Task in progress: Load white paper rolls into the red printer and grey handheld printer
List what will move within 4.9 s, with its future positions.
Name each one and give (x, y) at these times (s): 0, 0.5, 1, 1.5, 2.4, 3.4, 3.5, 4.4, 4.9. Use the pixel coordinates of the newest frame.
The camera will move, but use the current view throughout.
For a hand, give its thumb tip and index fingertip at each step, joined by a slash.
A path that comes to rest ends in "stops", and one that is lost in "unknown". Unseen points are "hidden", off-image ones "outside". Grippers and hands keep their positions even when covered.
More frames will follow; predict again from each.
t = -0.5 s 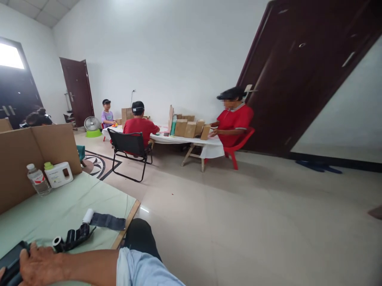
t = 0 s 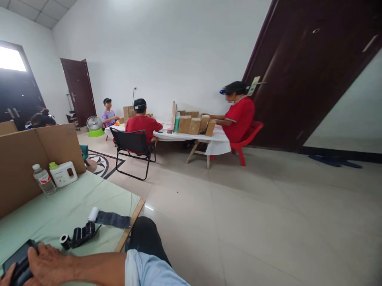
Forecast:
grey handheld printer: (20, 261) (19, 278) (24, 279) (26, 280) (26, 281) (23, 278) stops
white paper roll with long dark tail: (94, 214) (94, 214) (94, 214) (94, 214) (94, 214) (84, 237) (83, 240) (84, 237) (88, 233)
small paper roll with curled black tail: (65, 241) (65, 241) (65, 241) (65, 241) hidden (68, 255) (67, 260) (61, 278) (59, 282)
right hand: outside/(29, 260) outside/(27, 265) (69, 255)/(67, 234) (78, 255)/(73, 239) outside/(40, 259) (88, 247)/(81, 235) (87, 251)/(80, 239) (87, 240)/(83, 233) (87, 240)/(85, 232)

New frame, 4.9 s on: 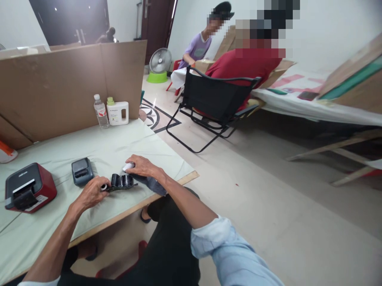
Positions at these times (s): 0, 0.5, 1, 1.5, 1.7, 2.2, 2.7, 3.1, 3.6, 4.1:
white paper roll with long dark tail: (128, 167) (131, 164) (131, 164) (131, 164) (130, 166) (125, 169) (125, 169) (127, 171) (133, 156) (136, 173)
left hand: (107, 193)/(110, 189) (106, 193)/(110, 185) (109, 191)/(111, 185) (110, 191)/(111, 181) (111, 191)/(114, 180) (114, 190)/(117, 180) (115, 190)/(118, 180) (115, 190)/(116, 177) (119, 172)/(120, 159) (129, 180)/(139, 169)
right hand: (126, 171)/(125, 164) (114, 186)/(113, 177) (120, 182)/(115, 178) (125, 179)/(121, 171) (133, 167)/(131, 162) (126, 173)/(124, 164) (128, 174)/(122, 167) (128, 175)/(125, 171) (134, 156)/(134, 158) (138, 172)/(133, 175)

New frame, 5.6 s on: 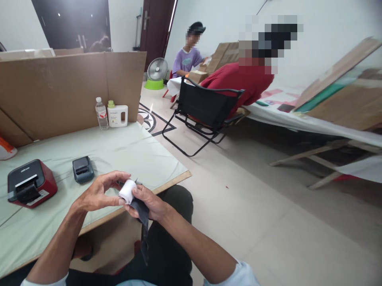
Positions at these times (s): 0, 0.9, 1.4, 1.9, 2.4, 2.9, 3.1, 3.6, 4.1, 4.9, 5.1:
white paper roll with long dark tail: (128, 191) (125, 193) (127, 196) (130, 197) (130, 196) (128, 199) (128, 199) (129, 199) (130, 198) (127, 205) (125, 207)
left hand: (126, 204)/(131, 179) (126, 208)/(137, 176) (126, 208)/(138, 179) (131, 213)/(131, 175) (129, 211)/(127, 173) (127, 215)/(135, 178) (127, 214)/(134, 179) (131, 214)/(131, 177) (130, 211)/(127, 175) (125, 220)/(128, 184) (122, 219)/(133, 193)
right hand: (134, 188)/(125, 200) (128, 192)/(125, 201) (130, 196)/(129, 204) (136, 200)/(128, 207) (135, 197)/(129, 203) (133, 207)/(127, 209) (134, 206)/(125, 209) (136, 207)/(127, 210) (137, 204)/(127, 205) (133, 206)/(124, 207) (131, 209)/(123, 211)

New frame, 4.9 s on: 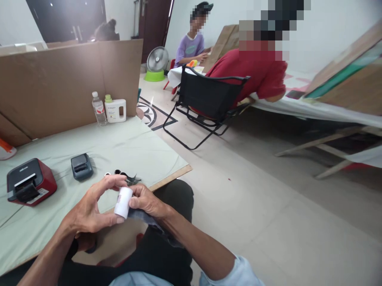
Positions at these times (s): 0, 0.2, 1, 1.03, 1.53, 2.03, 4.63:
white paper roll with long dark tail: (124, 203) (122, 205) (122, 200) (122, 200) (121, 201) (119, 206) (117, 213)
left hand: (122, 217)/(124, 181) (119, 217)/(129, 191) (122, 215)/(121, 178) (121, 215)/(121, 178) (122, 218)/(122, 183) (115, 218)/(127, 196) (111, 218)/(125, 197)
right hand: (128, 203)/(121, 204) (127, 207)/(120, 208) (128, 200)/(119, 210) (129, 200)/(119, 210) (126, 205)/(120, 210) (122, 211)/(118, 212) (118, 223)/(116, 216)

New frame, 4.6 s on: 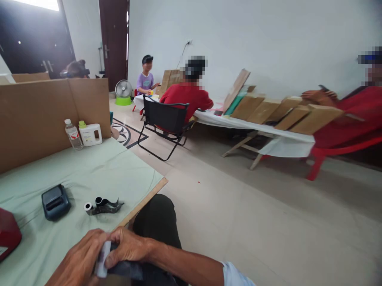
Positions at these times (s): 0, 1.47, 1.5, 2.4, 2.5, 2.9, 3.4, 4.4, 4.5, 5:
grey handheld printer: (56, 202) (56, 202) (56, 202) (56, 202) (56, 202) (55, 208) (56, 207) (60, 210) stops
white paper roll with long dark tail: (103, 258) (111, 191) (111, 192) (111, 195) stops
left hand: (96, 267)/(109, 234) (86, 234)/(88, 215) (85, 233)/(88, 215) (53, 228)/(36, 210) (55, 228)/(39, 210) (61, 224)/(48, 207) (61, 223)/(48, 207) (63, 224)/(53, 210) (61, 224)/(53, 211) (58, 229)/(54, 216)
right hand: (105, 273)/(102, 262) (110, 197)/(112, 196) (110, 197)/(112, 196) (72, 214)/(70, 194) (65, 222)/(66, 199) (73, 222)/(70, 204) (95, 212)/(92, 206) (68, 220)/(70, 198) (68, 222)/(70, 199) (69, 223)/(70, 202)

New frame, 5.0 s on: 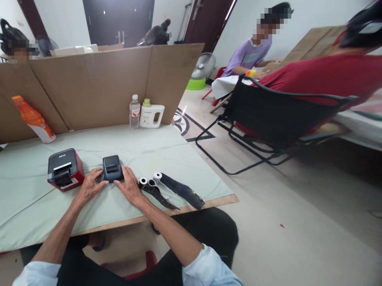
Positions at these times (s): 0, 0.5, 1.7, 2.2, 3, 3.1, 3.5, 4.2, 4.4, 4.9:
grey handheld printer: (112, 168) (112, 168) (113, 168) (112, 166) (112, 165) (112, 165) (124, 152) (148, 155) stops
left hand: (108, 181)/(106, 171) (108, 181)/(102, 165) (111, 179)/(106, 163) (112, 177)/(108, 162) (112, 175)/(108, 159) (112, 176)/(107, 160) (125, 164)/(120, 149) (133, 163)/(130, 146) (81, 162)/(65, 145) (62, 175)/(64, 171)
right hand: (116, 181)/(119, 165) (116, 181)/(119, 165) (116, 181)/(119, 164) (115, 179)/(118, 163) (116, 178)/(120, 161) (116, 178)/(120, 161) (122, 165)/(127, 150) (144, 159)/(147, 148) (109, 173)/(111, 155) (73, 190)/(73, 169)

